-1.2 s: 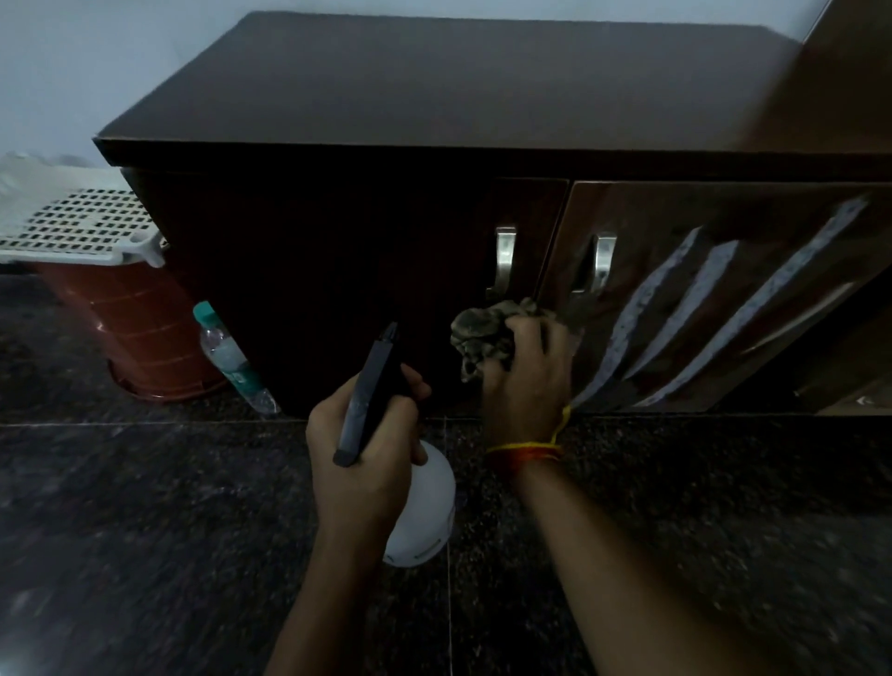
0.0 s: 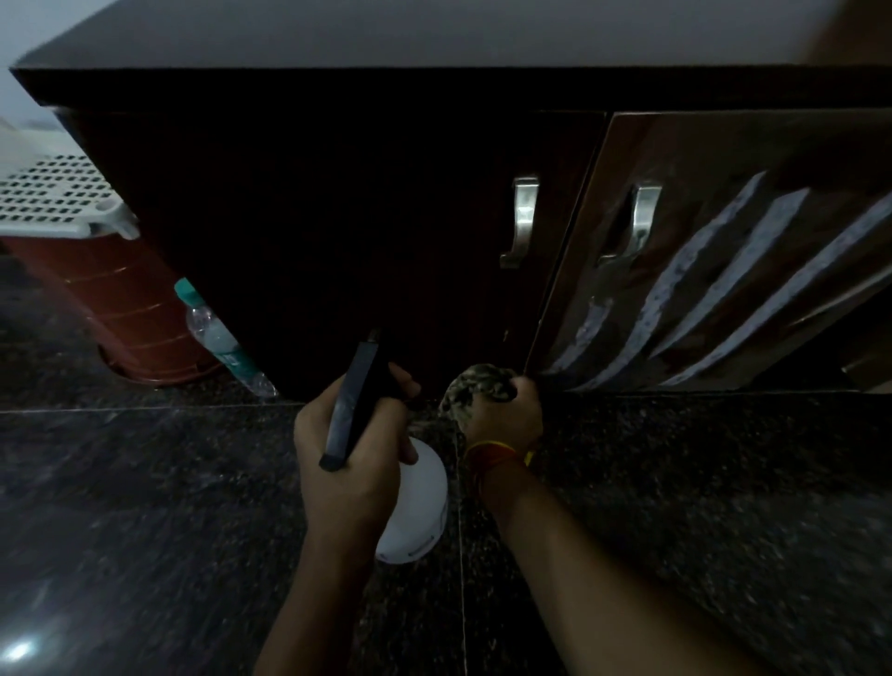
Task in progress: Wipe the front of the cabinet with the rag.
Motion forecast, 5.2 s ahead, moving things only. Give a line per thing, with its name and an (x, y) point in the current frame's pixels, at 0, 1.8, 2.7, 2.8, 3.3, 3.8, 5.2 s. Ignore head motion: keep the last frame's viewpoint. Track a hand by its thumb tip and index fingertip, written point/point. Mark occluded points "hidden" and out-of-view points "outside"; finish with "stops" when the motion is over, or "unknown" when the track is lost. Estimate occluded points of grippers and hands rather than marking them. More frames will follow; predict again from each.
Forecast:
camouflage-patterned rag: (477, 389) (576, 249) (608, 225) (603, 243) (605, 259) (645, 176) outside
white spray bottle with black trigger: hidden (476, 467) (545, 473) (544, 478) (547, 475) (579, 491) (877, 577)
right hand: (489, 391)/(504, 379) (605, 270)/(628, 229) (628, 263)/(636, 203) (622, 282)/(627, 227) (627, 293)/(631, 252) (679, 191)/(691, 136) outside

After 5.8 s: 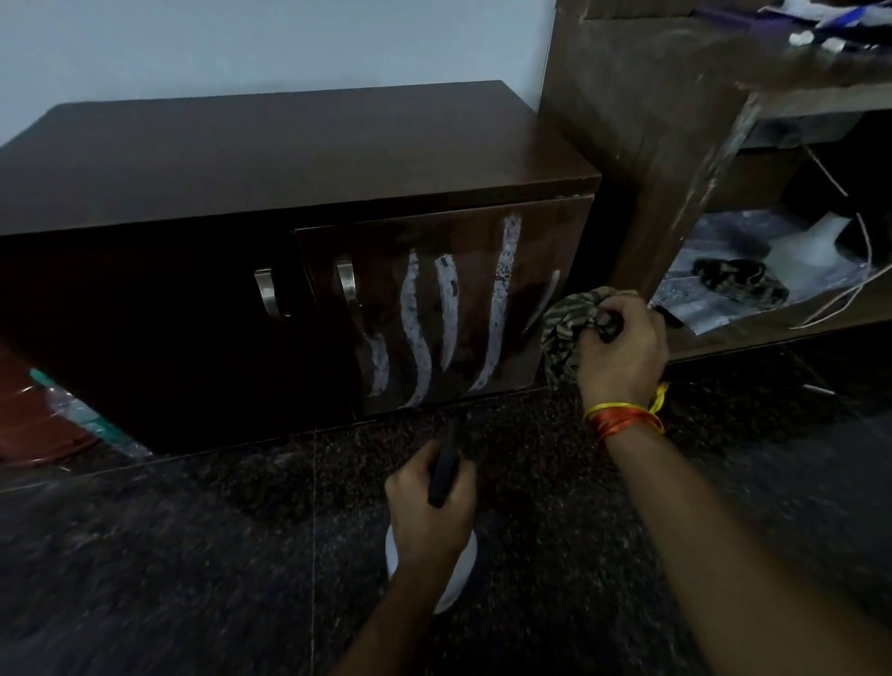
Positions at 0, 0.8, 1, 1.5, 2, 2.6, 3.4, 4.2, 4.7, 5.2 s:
camouflage-patterned rag: (571, 326) (487, 335) (410, 316) (347, 344) (328, 300) (345, 318) (375, 369) (376, 375) (372, 414) (400, 388)
white spray bottle with black trigger: (449, 557) (378, 569) (362, 544) (307, 505) (295, 479) (289, 478) (285, 472) (289, 450) (292, 445) (312, 443)
left hand: (460, 462)/(450, 493) (360, 487)/(358, 518) (337, 461)/(340, 493) (287, 425)/(297, 429) (272, 411)/(287, 405) (264, 411)/(279, 408) (264, 407)/(270, 405) (261, 390)/(275, 392) (269, 387)/(281, 385) (288, 383)/(298, 379)
right hand: (592, 329)/(601, 304) (503, 339)/(511, 311) (430, 321)/(432, 294) (370, 350)/(360, 324) (341, 320)/(339, 285) (361, 336)/(369, 305) (379, 369)/(402, 354) (377, 387)/(391, 388) (380, 388)/(389, 406) (414, 391)/(425, 396)

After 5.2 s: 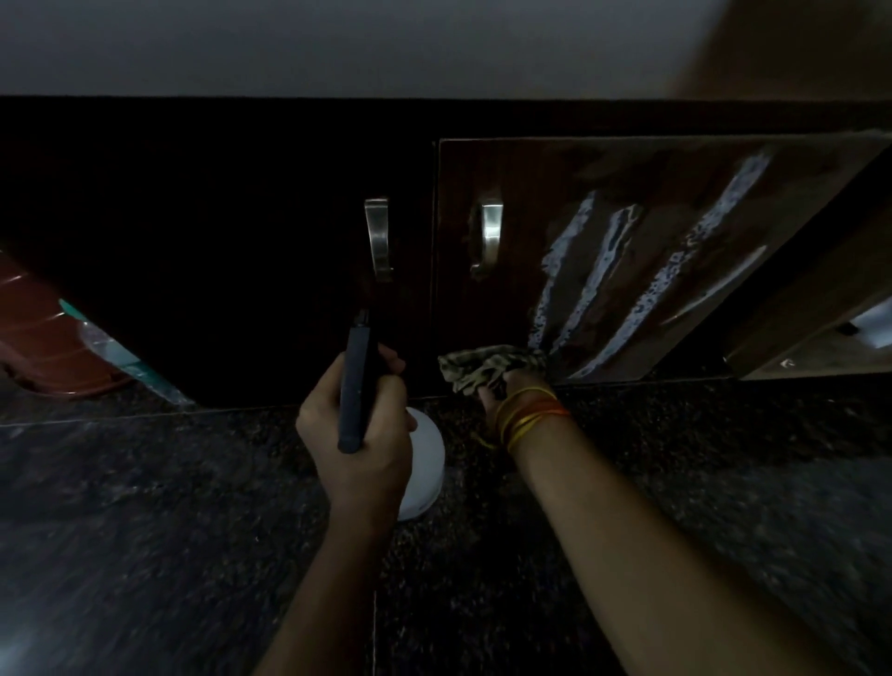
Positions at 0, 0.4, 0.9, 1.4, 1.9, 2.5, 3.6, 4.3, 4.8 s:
camouflage-patterned rag: (485, 367) (506, 326) (535, 255) (535, 173) (523, 189) (555, 261) (558, 329) (550, 337) (530, 364)
white spray bottle with black trigger: (421, 453) (447, 462) (461, 457) (481, 452) (492, 456) (526, 459) (518, 445) stops
left hand: (393, 367)/(403, 361) (419, 372)/(430, 365) (421, 360)/(438, 352) (449, 347)/(457, 340) (458, 358)/(470, 364) (492, 360)/(509, 357) (488, 359)/(503, 352) (492, 370)/(507, 369) (502, 366)/(506, 366)
right hand: (505, 373)/(512, 378) (526, 337)/(544, 323) (556, 270)/(574, 233) (557, 206)/(570, 148) (550, 224)/(558, 177) (578, 287)/(577, 243) (581, 351)/(576, 311) (564, 355)/(570, 327) (538, 385)/(548, 358)

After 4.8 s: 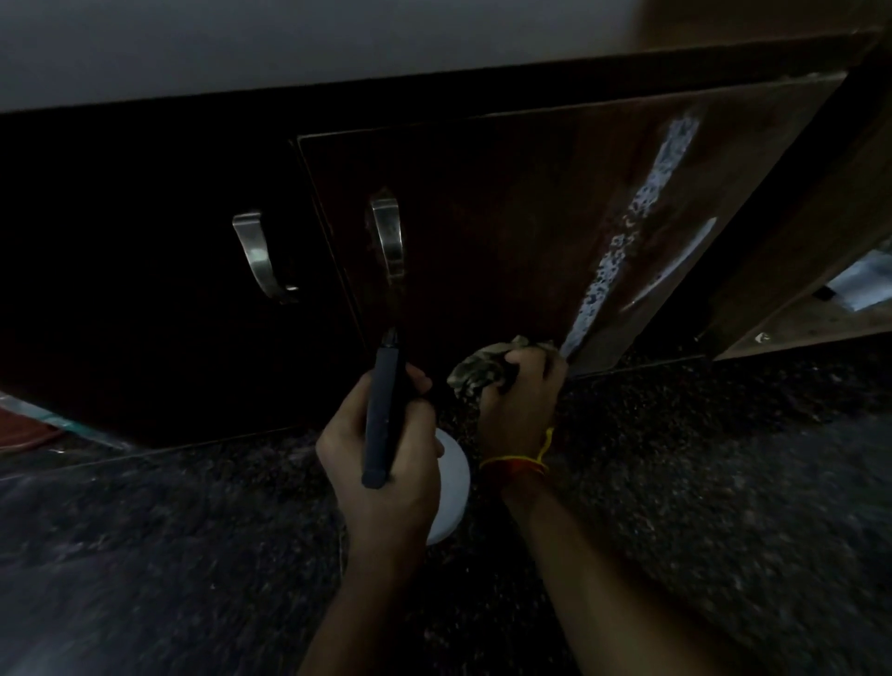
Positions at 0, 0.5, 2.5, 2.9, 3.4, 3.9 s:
camouflage-patterned rag: (485, 368) (511, 389) (597, 221) (598, 207) (659, 153) (729, 130)
white spray bottle with black trigger: (447, 474) (429, 470) (500, 474) (503, 444) (515, 434) (510, 458)
left hand: (423, 388)/(433, 385) (393, 388)/(408, 370) (462, 371)/(477, 360) (454, 310)/(476, 302) (470, 225)/(492, 239) (455, 294)/(481, 293)
right hand: (496, 389)/(503, 360) (544, 386)/(547, 381) (615, 249)/(627, 191) (607, 243)/(614, 177) (688, 187)/(698, 106) (758, 158)/(777, 73)

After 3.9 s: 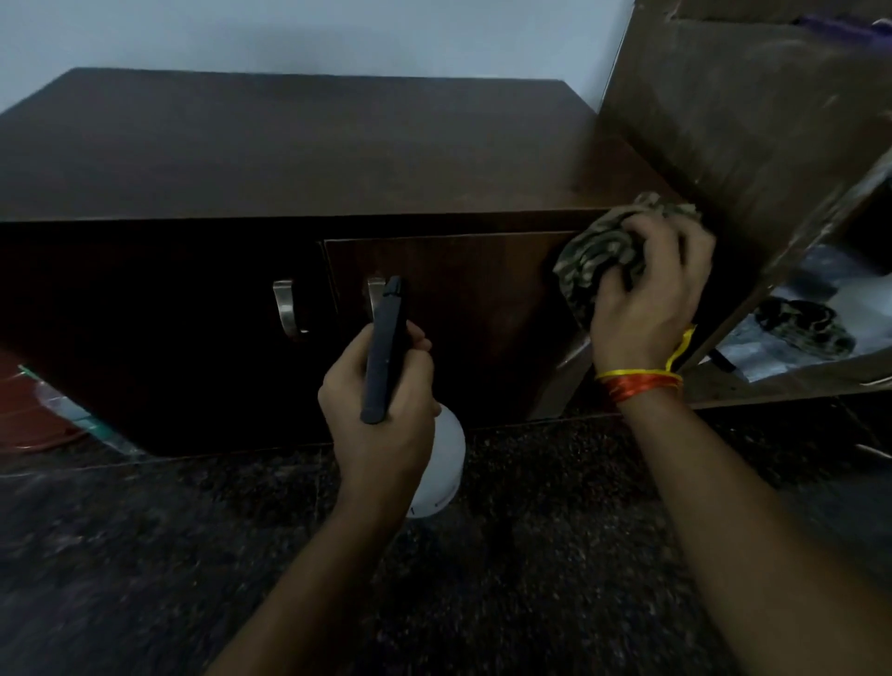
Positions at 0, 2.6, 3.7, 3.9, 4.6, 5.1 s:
camouflage-patterned rag: (602, 255) (597, 328) (401, 278) (395, 290) (377, 296) (368, 333)
white spray bottle with black trigger: (439, 450) (450, 446) (375, 464) (339, 470) (297, 475) (247, 479)
left hand: (413, 345)/(430, 346) (426, 375)/(442, 384) (344, 359)/(361, 358) (306, 372)/(322, 365) (273, 371)/(283, 372) (221, 375)/(230, 372)
right hand: (619, 274)/(627, 226) (602, 338)/(619, 314) (412, 300)/(418, 250) (400, 314)/(413, 268) (374, 311)/(396, 276) (368, 334)/(391, 318)

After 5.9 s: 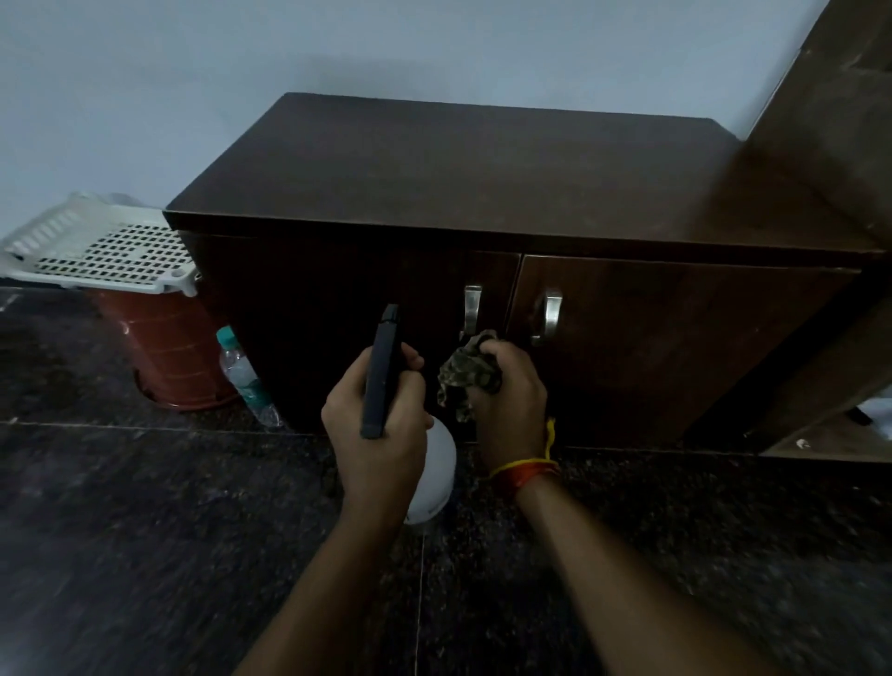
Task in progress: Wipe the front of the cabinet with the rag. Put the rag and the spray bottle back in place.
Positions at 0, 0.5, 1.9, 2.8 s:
camouflage-patterned rag: (468, 371) (514, 333) outside (136, 198)
white spray bottle with black trigger: (432, 460) (393, 451) outside outside
left hand: (409, 366)/(422, 361) (372, 309)/(395, 311) outside outside
right hand: (474, 380)/(477, 347) (526, 357)/(526, 303) outside (140, 191)/(163, 186)

